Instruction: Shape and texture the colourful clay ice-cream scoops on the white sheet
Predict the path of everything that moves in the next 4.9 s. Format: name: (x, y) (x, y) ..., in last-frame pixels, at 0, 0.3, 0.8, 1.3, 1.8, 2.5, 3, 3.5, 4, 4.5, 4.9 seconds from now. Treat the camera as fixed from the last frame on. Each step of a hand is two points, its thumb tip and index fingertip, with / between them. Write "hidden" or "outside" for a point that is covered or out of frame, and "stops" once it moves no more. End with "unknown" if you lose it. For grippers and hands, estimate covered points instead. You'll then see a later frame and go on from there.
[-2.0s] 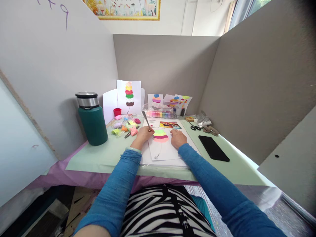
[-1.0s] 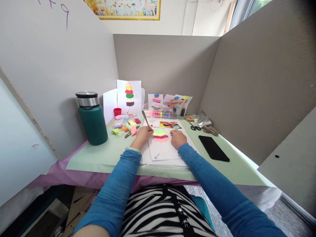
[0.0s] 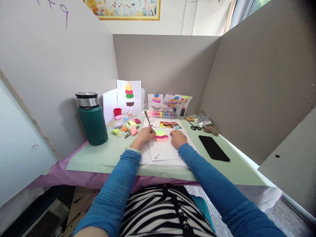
metal fork: (150, 123) (150, 123) (150, 123) (149, 123) (144, 122) (145, 122) (147, 123) (145, 123) (144, 123) (157, 123) (164, 126)
left hand: (154, 134)/(155, 136) (154, 135)/(155, 136) (155, 135)/(155, 136) (154, 132)/(154, 134) (148, 124)/(150, 131) (151, 123)/(154, 127) (153, 126)/(155, 130) unknown
right hand: (174, 137)/(170, 136) (174, 137)/(170, 136) (174, 137)/(170, 136) (174, 137)/(170, 136) (174, 137)/(171, 136) (174, 137)/(170, 134) (174, 135)/(171, 133) (175, 132)/(173, 128) (173, 133)/(170, 130) (168, 129)/(165, 130) (166, 130)/(164, 132)

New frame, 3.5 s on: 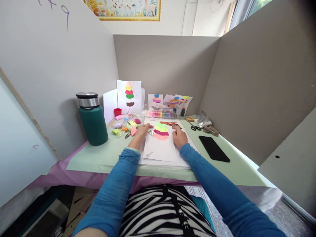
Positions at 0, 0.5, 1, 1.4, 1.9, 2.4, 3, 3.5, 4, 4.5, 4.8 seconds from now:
metal fork: (145, 123) (144, 123) (157, 123) (164, 126) (173, 128) (175, 129) (177, 128) (178, 127) (175, 128) (175, 128) (180, 126)
right hand: (175, 132)/(173, 129) (173, 133)/(171, 130) (168, 130)/(165, 130) (166, 131)/(164, 132) (173, 124)/(169, 130) (176, 123)/(172, 129) (179, 122)/(174, 128) (180, 121)/(176, 126) (174, 124)/(171, 128) (171, 126)/(169, 129) (177, 122)/(175, 126)

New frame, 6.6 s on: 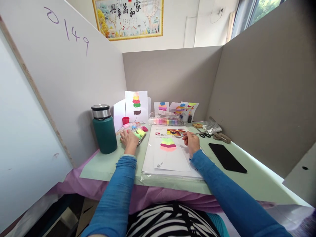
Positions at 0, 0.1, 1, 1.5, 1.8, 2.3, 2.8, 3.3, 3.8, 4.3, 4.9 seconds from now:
metal fork: (188, 134) (188, 134) (188, 135) (187, 135) (184, 139) (183, 148) hidden hidden hidden hidden hidden
small bag of lilac clay: hidden hidden hidden (124, 132) (135, 125) (156, 132) (161, 134) (163, 136) stops
left hand: (133, 135)/(130, 132) (134, 136)/(132, 132) (137, 136)/(135, 134) (133, 134)/(127, 131) (136, 123)/(132, 119) (159, 136)/(160, 130) (158, 137)/(163, 132) (159, 138)/(164, 135) stops
right hand: (186, 130)/(184, 135) (186, 130)/(184, 135) (186, 130)/(184, 135) (186, 130)/(183, 135) (182, 139)/(179, 139) (185, 144)/(182, 146) (166, 134)/(167, 137) stops

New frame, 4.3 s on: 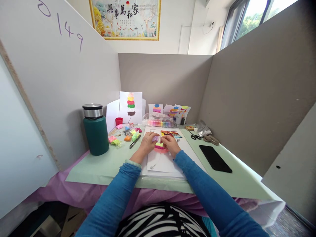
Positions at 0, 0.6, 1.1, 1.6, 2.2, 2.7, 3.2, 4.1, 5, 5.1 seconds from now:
left hand: (154, 140)/(159, 136) (153, 140)/(160, 138) (154, 140)/(160, 138) (154, 141)/(160, 138) (155, 141)/(161, 139) (155, 142)/(161, 139) (155, 141)/(161, 139) (153, 140)/(160, 139) (158, 138)/(158, 143) (158, 139)/(157, 143)

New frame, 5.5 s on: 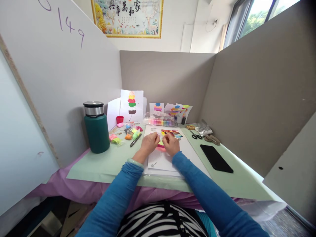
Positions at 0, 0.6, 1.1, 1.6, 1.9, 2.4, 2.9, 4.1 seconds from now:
left hand: (157, 137)/(157, 141) (158, 141)/(163, 132) (157, 144)/(162, 131) (162, 147)/(167, 135) (162, 143)/(163, 136) (160, 140)/(159, 139) (160, 142)/(160, 132) (161, 139)/(160, 137)

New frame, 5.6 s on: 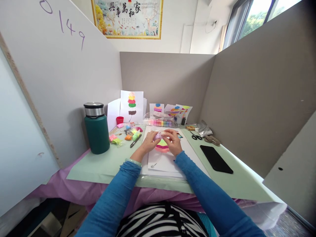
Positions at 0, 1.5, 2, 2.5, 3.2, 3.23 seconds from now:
left hand: (159, 139)/(161, 134) (162, 142)/(162, 138) (160, 142)/(161, 138) (160, 140)/(162, 135) (162, 145)/(157, 142) (162, 144)/(157, 142)

